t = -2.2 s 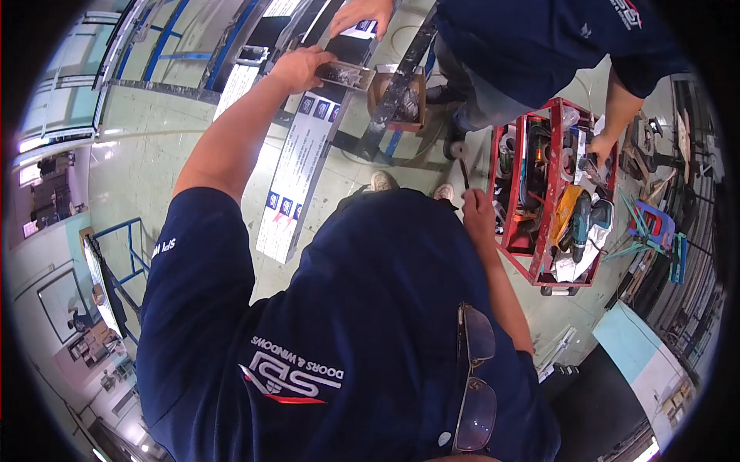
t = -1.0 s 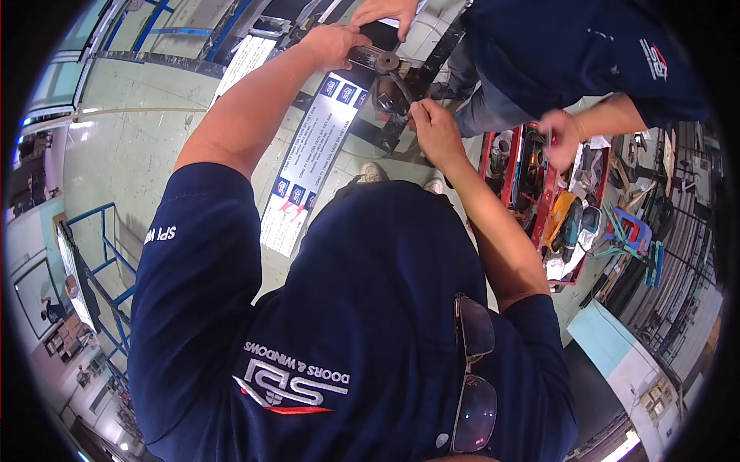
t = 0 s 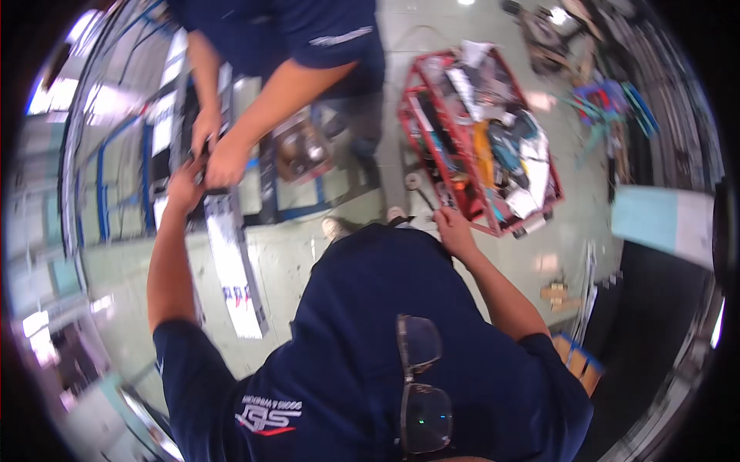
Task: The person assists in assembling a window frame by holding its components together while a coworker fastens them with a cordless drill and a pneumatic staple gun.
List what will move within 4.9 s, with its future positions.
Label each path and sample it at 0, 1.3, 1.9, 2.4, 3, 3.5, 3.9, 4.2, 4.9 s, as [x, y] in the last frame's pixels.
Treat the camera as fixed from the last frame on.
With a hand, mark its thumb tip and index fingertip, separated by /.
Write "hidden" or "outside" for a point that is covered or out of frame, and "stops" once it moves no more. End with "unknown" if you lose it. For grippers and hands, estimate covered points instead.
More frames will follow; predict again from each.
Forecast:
small hammer with a round head: [420, 191] [528, 221] [532, 220] [532, 220] [532, 220] [532, 220] [532, 220] [532, 220] hidden
flat shiny metal plate: [216, 191] [465, 143] [470, 126] [386, 149] [259, 198] [331, 169] [476, 126] [460, 79] hidden
short aluminium profile piece with white printed film: [460, 87] [460, 87] [460, 87] [460, 87] [460, 87] [460, 87] [460, 87] [465, 85] [478, 81]
left hand: [203, 180]/[204, 156] [475, 163]/[459, 170] [478, 139]/[462, 144] [459, 177]/[445, 168] [266, 213]/[258, 211] [255, 238]/[252, 231] [310, 219]/[307, 208] [342, 241]/[337, 227] [350, 251]/[331, 243]
right hand: [435, 213]/[437, 218] [552, 212]/[556, 206] [531, 236]/[538, 231] [495, 245]/[497, 239] [405, 178]/[402, 174] [341, 176]/[341, 170] [473, 152]/[477, 149] [462, 93]/[473, 82] [478, 80]/[481, 74]

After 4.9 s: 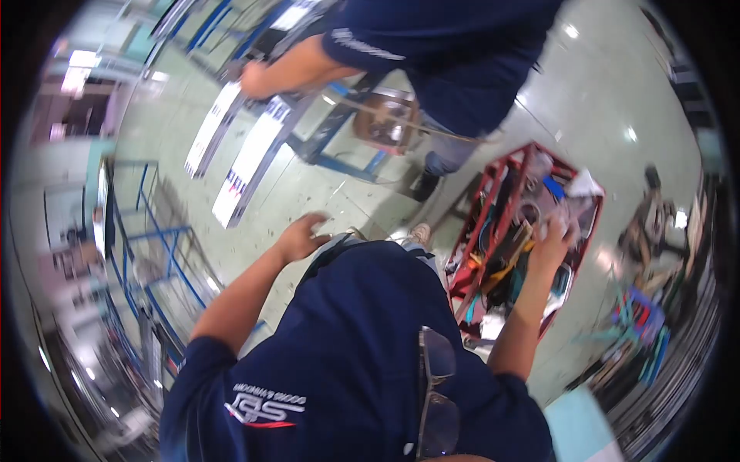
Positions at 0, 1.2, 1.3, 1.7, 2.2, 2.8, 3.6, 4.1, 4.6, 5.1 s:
short aluminium profile piece with white printed film: [557, 219] [285, 107] [285, 104] [281, 103] [278, 99] stops
left hand: [330, 238]/[325, 219] [266, 98]/[268, 96] [266, 95]/[265, 94] [273, 110]/[255, 102] [275, 111]/[259, 92] [291, 125]/[266, 96] [299, 119]/[270, 97] stops
right hand: [557, 219]/[567, 216] [300, 114]/[312, 113] [300, 109]/[309, 111] [293, 113]/[307, 116] [293, 112]/[305, 114] [292, 101]/[300, 104] [402, 212]/[407, 208] [458, 250]/[462, 244] [477, 244]/[479, 242] [468, 264]/[466, 261]

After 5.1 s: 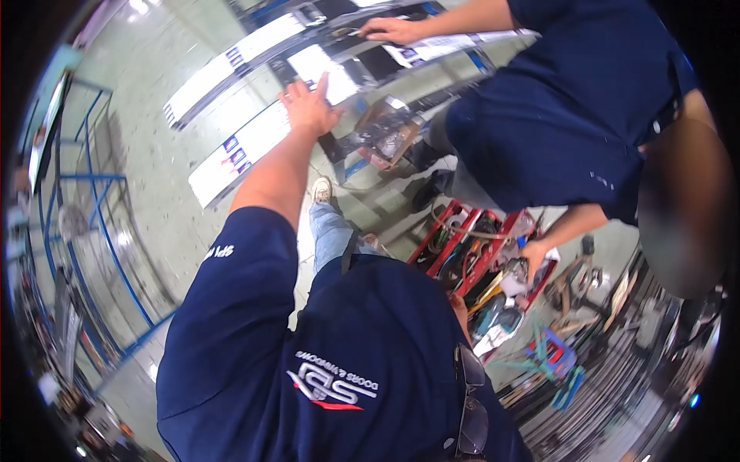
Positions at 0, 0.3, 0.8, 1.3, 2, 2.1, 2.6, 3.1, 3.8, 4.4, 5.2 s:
right hand: [446, 297]/[444, 294] [436, 306]/[438, 309] [418, 314]/[419, 316] [443, 261]/[447, 263] [330, 148]/[345, 123] [283, 122]/[301, 95] [334, 39]/[345, 26] [351, 30]/[354, 29] [350, 24]/[352, 20] [349, 15]/[339, 8] [359, 14]/[340, 11]

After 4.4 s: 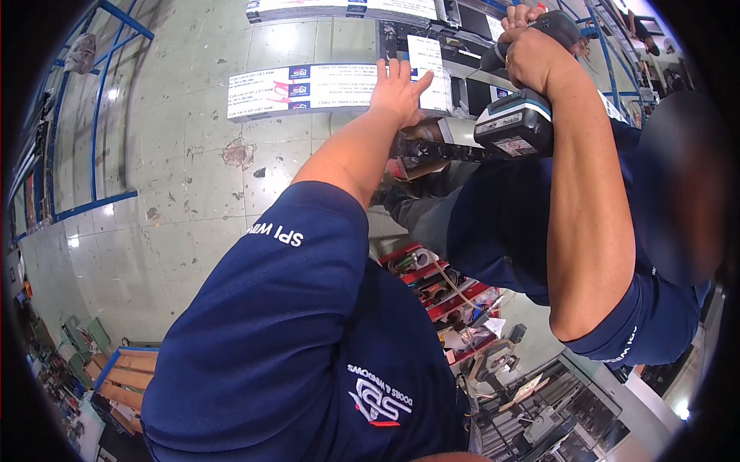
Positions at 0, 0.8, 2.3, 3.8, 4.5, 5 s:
right hand: [511, 61]/[504, 46] [518, 67]/[501, 48] [425, 231]/[424, 220] [428, 94]/[409, 112] stops

